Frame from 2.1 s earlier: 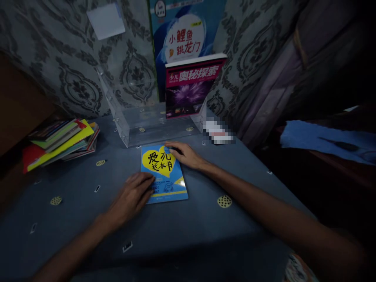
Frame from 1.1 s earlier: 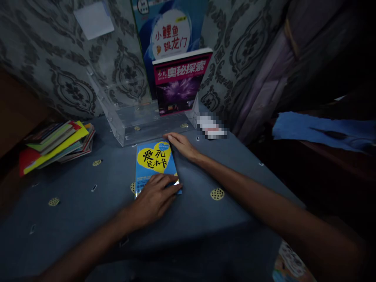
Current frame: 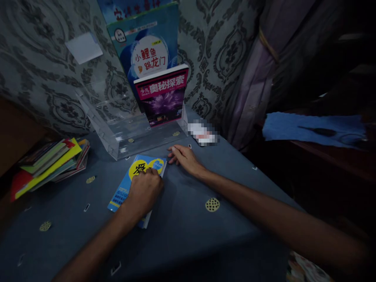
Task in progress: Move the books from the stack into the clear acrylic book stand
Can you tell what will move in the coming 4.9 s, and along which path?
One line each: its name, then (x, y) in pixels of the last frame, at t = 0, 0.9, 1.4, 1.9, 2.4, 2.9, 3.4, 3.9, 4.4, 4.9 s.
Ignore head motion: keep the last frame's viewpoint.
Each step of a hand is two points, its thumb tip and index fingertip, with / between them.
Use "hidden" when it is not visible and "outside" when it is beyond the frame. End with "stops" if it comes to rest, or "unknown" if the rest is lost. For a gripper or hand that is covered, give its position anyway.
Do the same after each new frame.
blue book with yellow heart cover: (138, 188) (138, 188) (138, 188) (135, 181) (135, 177) (134, 178) (133, 179) (134, 181) (136, 182) (137, 186)
left hand: (157, 177)/(153, 178) (158, 176)/(154, 178) (158, 211)/(157, 183) (153, 205)/(154, 184) (152, 198)/(151, 191) (151, 200)/(152, 192) (146, 189)/(152, 179) (148, 165)/(150, 155) (128, 181)/(123, 169) (120, 172)/(123, 168)
right hand: (171, 148)/(166, 152) (171, 148)/(165, 149) (163, 161)/(160, 163) (148, 155)/(144, 155) (151, 163)/(145, 162) (153, 183)/(146, 182) (153, 207)/(147, 211) (154, 209)/(154, 215) (150, 190)/(146, 182) (153, 188)/(147, 173)

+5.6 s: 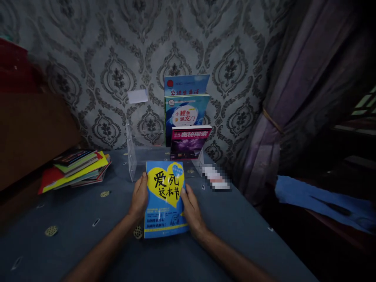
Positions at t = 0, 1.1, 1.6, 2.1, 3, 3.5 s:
blue book with yellow heart cover: (165, 197) (189, 146) (195, 127) (192, 135) (188, 140) (189, 140)
right hand: (182, 187)/(179, 182) (207, 149)/(200, 145) (209, 127)/(204, 125) (206, 136)/(201, 133) (204, 140)/(198, 135) (203, 141)/(198, 137)

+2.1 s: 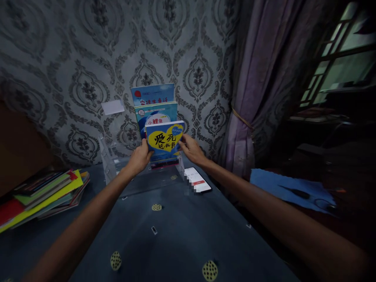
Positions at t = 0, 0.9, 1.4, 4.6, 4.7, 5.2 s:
Earth book with black back cover: (39, 183) (39, 183) (39, 183) (39, 183) (34, 182) (54, 180)
left hand: (152, 151)/(150, 144) (152, 153)/(150, 154) (152, 154)/(149, 154) (51, 216)/(56, 211) (42, 186)/(41, 186) (54, 185)/(49, 180)
right hand: (179, 142)/(175, 139) (179, 145)/(174, 141) (178, 146)/(175, 143) (146, 215)/(148, 219) (145, 215)/(148, 218) (146, 213)/(149, 214)

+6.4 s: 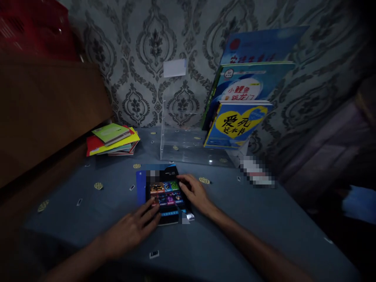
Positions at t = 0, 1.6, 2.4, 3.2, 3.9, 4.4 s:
thin dark blue booklet: (143, 188) hidden (114, 134) stops
right hand: (181, 182)/(176, 178) (180, 186)/(176, 179) (175, 175)/(170, 169) (190, 168)/(183, 162) (199, 174)/(192, 170) (193, 181)/(184, 177)

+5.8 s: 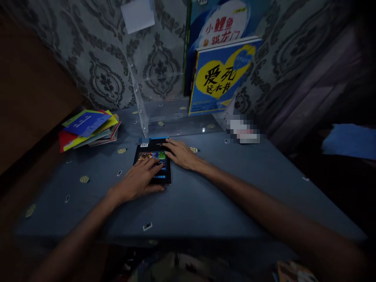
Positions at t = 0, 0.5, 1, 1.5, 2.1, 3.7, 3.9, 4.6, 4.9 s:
Earth book with black back cover: (152, 161) (153, 161) (152, 160) (154, 162) (157, 162) (162, 167) (164, 167) (166, 157) (166, 156)
left hand: (163, 182)/(165, 163) (158, 177)/(161, 174) (161, 182)/(161, 174) (141, 161)/(141, 153) (141, 157)/(140, 151) (170, 165)/(176, 164) (173, 168)/(177, 167) (149, 140)/(153, 147) (150, 140)/(156, 143)
right hand: (165, 152)/(162, 145) (172, 164)/(165, 164) (168, 176)/(163, 179) (169, 171)/(165, 170) (170, 157)/(168, 149) (171, 160)/(166, 166) (175, 156)/(167, 168) (181, 148)/(179, 155) (180, 144)/(179, 151)

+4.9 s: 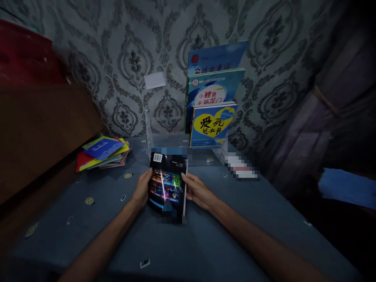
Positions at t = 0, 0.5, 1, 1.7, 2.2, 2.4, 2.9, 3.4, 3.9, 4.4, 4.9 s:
Earth book with black back cover: (167, 184) (166, 177) (167, 175) (167, 177) (167, 177) (167, 178) (167, 178) (177, 184) (181, 194) (192, 184) (193, 181)
left hand: (155, 168)/(160, 171) (157, 173)/(157, 169) (157, 181)/(159, 169) (157, 184)/(158, 172) (156, 185)/(158, 173) (156, 185)/(158, 173) (155, 185)/(158, 175) (163, 191)/(166, 186) (167, 193)/(171, 191) (179, 175)/(178, 165) (175, 164)/(174, 165)
right hand: (180, 174)/(179, 180) (184, 173)/(181, 171) (187, 171)/(183, 168) (183, 175)/(181, 168) (184, 176)/(181, 169) (184, 175)/(181, 169) (183, 175)/(180, 169) (188, 179)/(184, 177) (191, 189)/(185, 187) (212, 175)/(205, 176) (207, 172)/(211, 163)

